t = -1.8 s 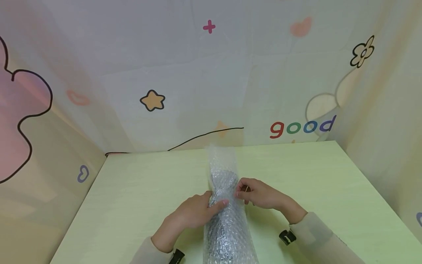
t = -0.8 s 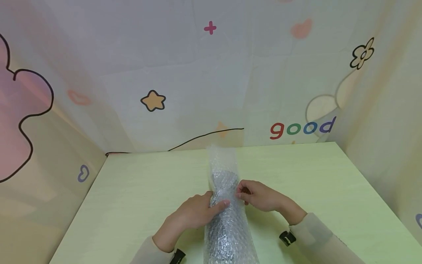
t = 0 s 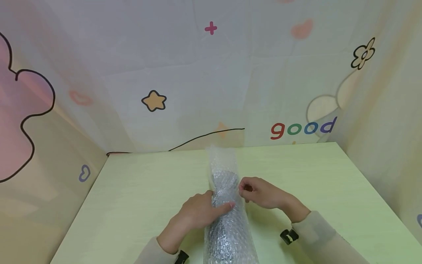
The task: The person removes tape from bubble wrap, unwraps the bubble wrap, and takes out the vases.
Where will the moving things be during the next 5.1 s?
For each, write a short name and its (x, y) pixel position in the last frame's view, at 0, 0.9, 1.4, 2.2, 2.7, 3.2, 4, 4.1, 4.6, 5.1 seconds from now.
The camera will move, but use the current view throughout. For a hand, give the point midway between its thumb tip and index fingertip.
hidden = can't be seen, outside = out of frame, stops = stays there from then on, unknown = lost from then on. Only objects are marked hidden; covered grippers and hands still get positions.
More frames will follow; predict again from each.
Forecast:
left hand: (224, 195) (224, 195) (226, 195) (225, 195) (225, 196) (226, 197) (226, 197) (226, 195) (222, 186) (220, 189)
right hand: (240, 190) (240, 192) (241, 191) (241, 187) (239, 185) (237, 183) (231, 179) (231, 178) (226, 177) (226, 177)

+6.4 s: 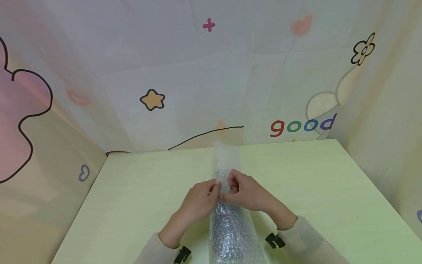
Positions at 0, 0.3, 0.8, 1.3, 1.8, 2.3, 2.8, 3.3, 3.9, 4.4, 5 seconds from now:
left hand: (221, 187) (220, 187) (220, 186) (218, 186) (217, 186) (214, 187) (213, 186) (213, 186) (212, 185) (210, 185) (215, 188)
right hand: (228, 189) (226, 190) (228, 191) (229, 190) (229, 188) (229, 187) (231, 185) (234, 183) (239, 180) (244, 178) (248, 178)

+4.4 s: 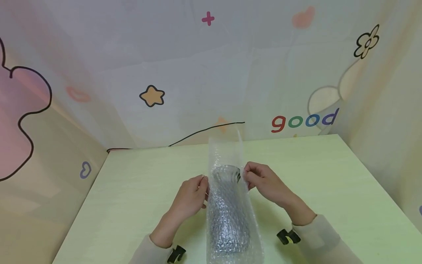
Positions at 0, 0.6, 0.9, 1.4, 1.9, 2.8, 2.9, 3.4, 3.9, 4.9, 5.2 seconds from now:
gray ribbed glass vase: (228, 209) (228, 209) (228, 209) (228, 209) (227, 209) (225, 209) (225, 209) (225, 209) (222, 208) (218, 209) (217, 209)
left hand: (211, 182) (216, 184) (224, 189) (231, 178) (232, 182) (236, 189) (236, 194) (236, 197) (231, 196) (227, 199) (226, 199)
right hand: (245, 175) (248, 174) (247, 174) (246, 174) (245, 174) (249, 173) (250, 172) (252, 172) (255, 171) (261, 173) (263, 175)

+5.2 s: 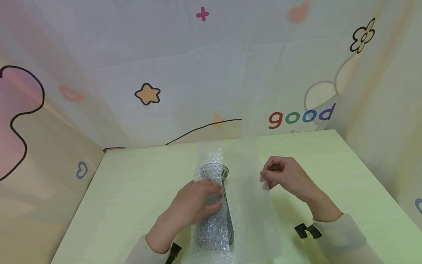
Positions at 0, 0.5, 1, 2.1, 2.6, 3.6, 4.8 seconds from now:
right hand: (260, 172) (266, 169) (268, 173) (272, 183) (274, 184) (275, 189) (275, 193)

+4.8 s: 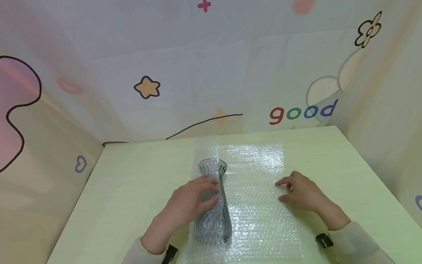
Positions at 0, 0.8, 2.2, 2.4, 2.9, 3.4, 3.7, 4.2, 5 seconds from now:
right hand: (275, 189) (275, 189) (242, 190) (235, 191) (224, 192) (221, 191) stops

